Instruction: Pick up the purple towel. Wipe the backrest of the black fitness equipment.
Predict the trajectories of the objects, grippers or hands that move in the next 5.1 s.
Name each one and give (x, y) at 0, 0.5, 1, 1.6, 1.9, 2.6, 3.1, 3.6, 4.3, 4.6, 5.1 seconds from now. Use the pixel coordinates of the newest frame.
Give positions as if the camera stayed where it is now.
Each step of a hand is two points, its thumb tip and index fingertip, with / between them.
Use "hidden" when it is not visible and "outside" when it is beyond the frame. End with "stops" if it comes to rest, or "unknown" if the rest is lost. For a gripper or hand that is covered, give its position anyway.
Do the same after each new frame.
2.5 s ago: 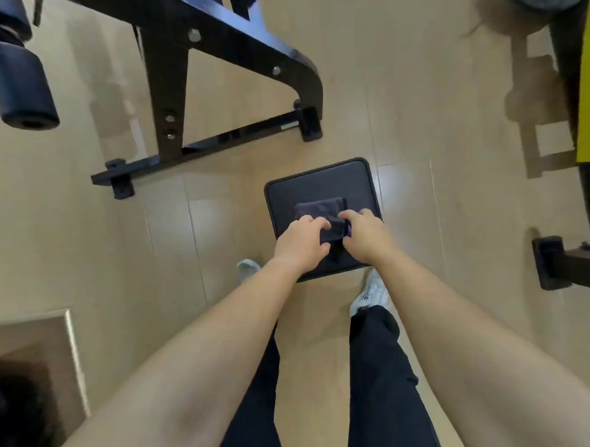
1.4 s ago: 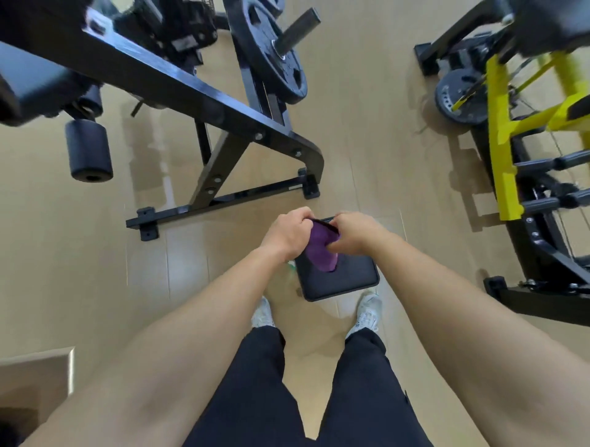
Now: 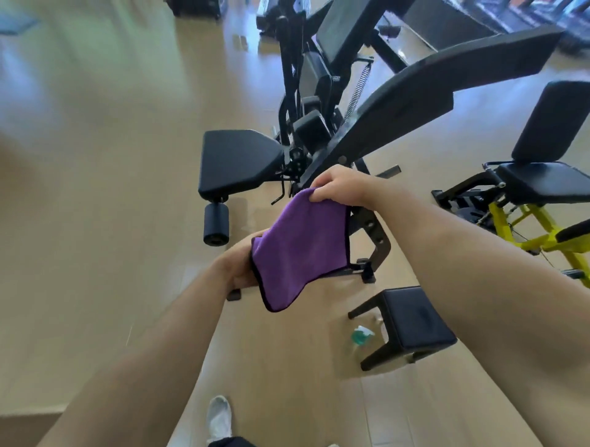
purple and black towel: (301, 247) (202, 173) (226, 113) (284, 53) (310, 27) outside outside outside outside (338, 2) (337, 33)
left hand: (281, 245)/(282, 249) (187, 167)/(196, 169) (231, 129)/(230, 130) unknown
right hand: (312, 198)/(308, 204) (216, 146)/(221, 154) (236, 61)/(236, 64) (302, 4)/outside outside outside outside outside outside outside outside

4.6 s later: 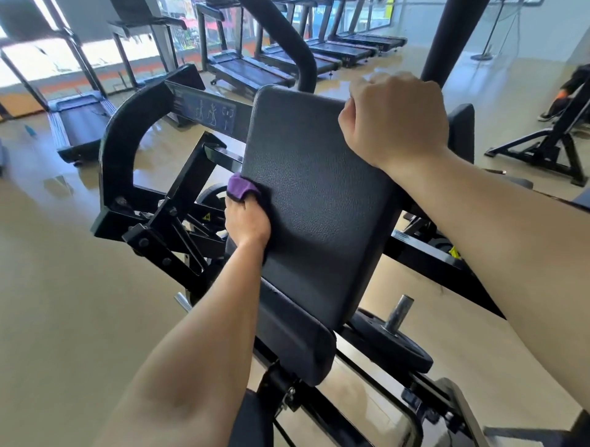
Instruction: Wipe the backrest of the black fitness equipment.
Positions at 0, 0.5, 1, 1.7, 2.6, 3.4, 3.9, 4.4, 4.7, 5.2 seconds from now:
purple and black towel: (244, 194) (311, 280) (243, 182) (305, 121) (335, 132) (366, 146) (364, 181) (331, 255) (316, 301) (317, 324)
left hand: (243, 192)/(240, 191) (352, 282)/(310, 253) (240, 177)/(242, 183) (373, 109)/(373, 122) (392, 115)/(399, 111) (370, 195)/(364, 155) (357, 211)/(359, 163) (326, 293)/(327, 259) (308, 320)/(305, 297) (301, 313)/(304, 313)
right hand: (356, 95)/(365, 97) (360, 94)/(371, 109) (370, 83)/(378, 102) (379, 78)/(375, 41) (409, 112)/(387, 89) (386, 175)/(428, 133) (362, 209)/(412, 183) (335, 281)/(376, 261) (315, 319)/(356, 300) (371, 311)/(348, 306)

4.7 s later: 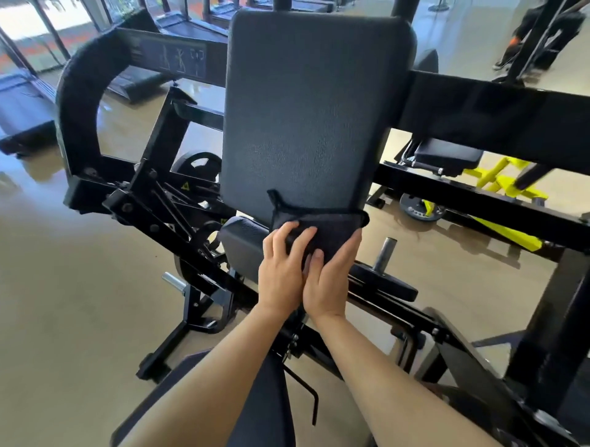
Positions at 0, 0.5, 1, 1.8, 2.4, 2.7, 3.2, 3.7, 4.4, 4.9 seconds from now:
purple and black towel: (318, 230) (321, 253) (304, 241) (273, 236) (232, 95) (244, 0) (224, 58) (286, 9) (308, 13) (295, 114)
left hand: (312, 250)/(308, 228) (305, 244)/(308, 245) (280, 218)/(293, 218) (240, 201)/(253, 196) (231, 77)/(244, 77) outside/(259, 9) (229, 61)/(233, 61) (306, 10)/(310, 11) outside/(306, 26) (332, 128)/(316, 90)
right hand: (320, 246)/(355, 223) (370, 231)/(349, 231) (336, 199)/(327, 157) (309, 178)/(296, 149) (308, 178)/(298, 149) (308, 180)/(297, 150) (307, 180)/(298, 154) (308, 185)/(300, 157) (387, 40)/(393, 2) (374, 30)/outside

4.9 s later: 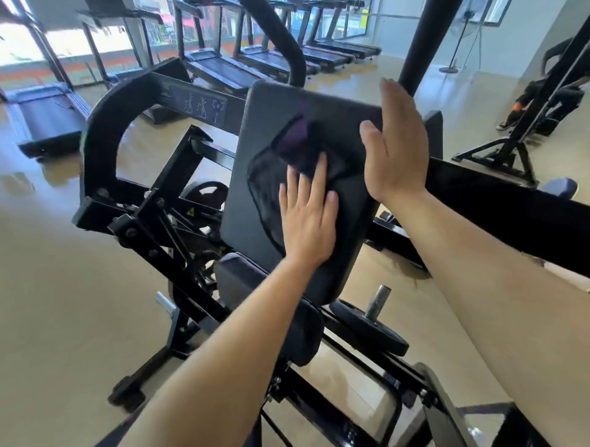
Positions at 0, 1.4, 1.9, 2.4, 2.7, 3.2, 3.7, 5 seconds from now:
purple and black towel: (295, 175) (240, 339) (223, 249) (264, 288) (236, 272) (285, 316) (244, 282) (217, 290)
left hand: (327, 192)/(316, 157) (228, 328)/(233, 294) (229, 258)/(236, 252) (284, 301)/(284, 306) (270, 277)/(276, 280) (316, 334)/(326, 332) (244, 285)/(234, 261) (219, 293)/(224, 284)
right hand: (370, 119)/(384, 83) (244, 331)/(238, 337) (274, 327)/(261, 323) (297, 322)/(291, 322) (305, 325)/(297, 327) (328, 319)/(328, 306) (252, 305)/(261, 271) (242, 280)/(238, 259)

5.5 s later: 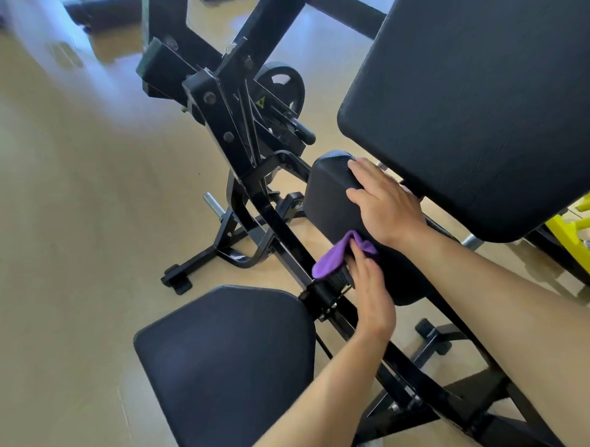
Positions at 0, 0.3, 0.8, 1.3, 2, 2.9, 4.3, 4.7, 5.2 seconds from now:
purple and black towel: (343, 253) (305, 197) (362, 268) (308, 202) (315, 228) (402, 341) (452, 282) (429, 238) (334, 164)
left hand: (372, 252)/(351, 231) (325, 198)/(306, 184) (394, 270)/(362, 248) (307, 199)/(323, 200) (317, 221)/(320, 215) (399, 294)/(410, 297) (365, 276)/(374, 282) (339, 244)/(351, 247) (265, 209)/(274, 211)
right hand: (355, 187)/(351, 160) (352, 181)/(350, 156) (354, 184)/(353, 160) (352, 184)/(347, 164) (352, 189)/(348, 179) (446, 270)/(429, 287) (452, 279)/(460, 266) (377, 236)/(390, 198) (288, 180)/(298, 164)

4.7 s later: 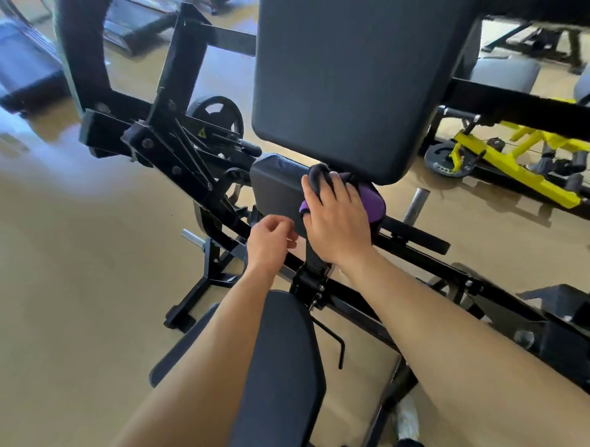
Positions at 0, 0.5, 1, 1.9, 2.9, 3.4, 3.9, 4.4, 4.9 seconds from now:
purple and black towel: (348, 198) (267, 166) (272, 174) (281, 219) (337, 243) (315, 373) outside outside outside
left hand: (285, 226)/(296, 226) (220, 219)/(227, 218) (237, 223)/(246, 222) (227, 250)/(236, 247) (257, 276)/(267, 275) (298, 365)/(296, 330) outside outside outside
right hand: (309, 209)/(312, 177) (233, 189)/(239, 175) (262, 198)/(253, 172) (286, 242)/(275, 227) (350, 274)/(353, 270) (322, 348)/(304, 342) outside outside outside

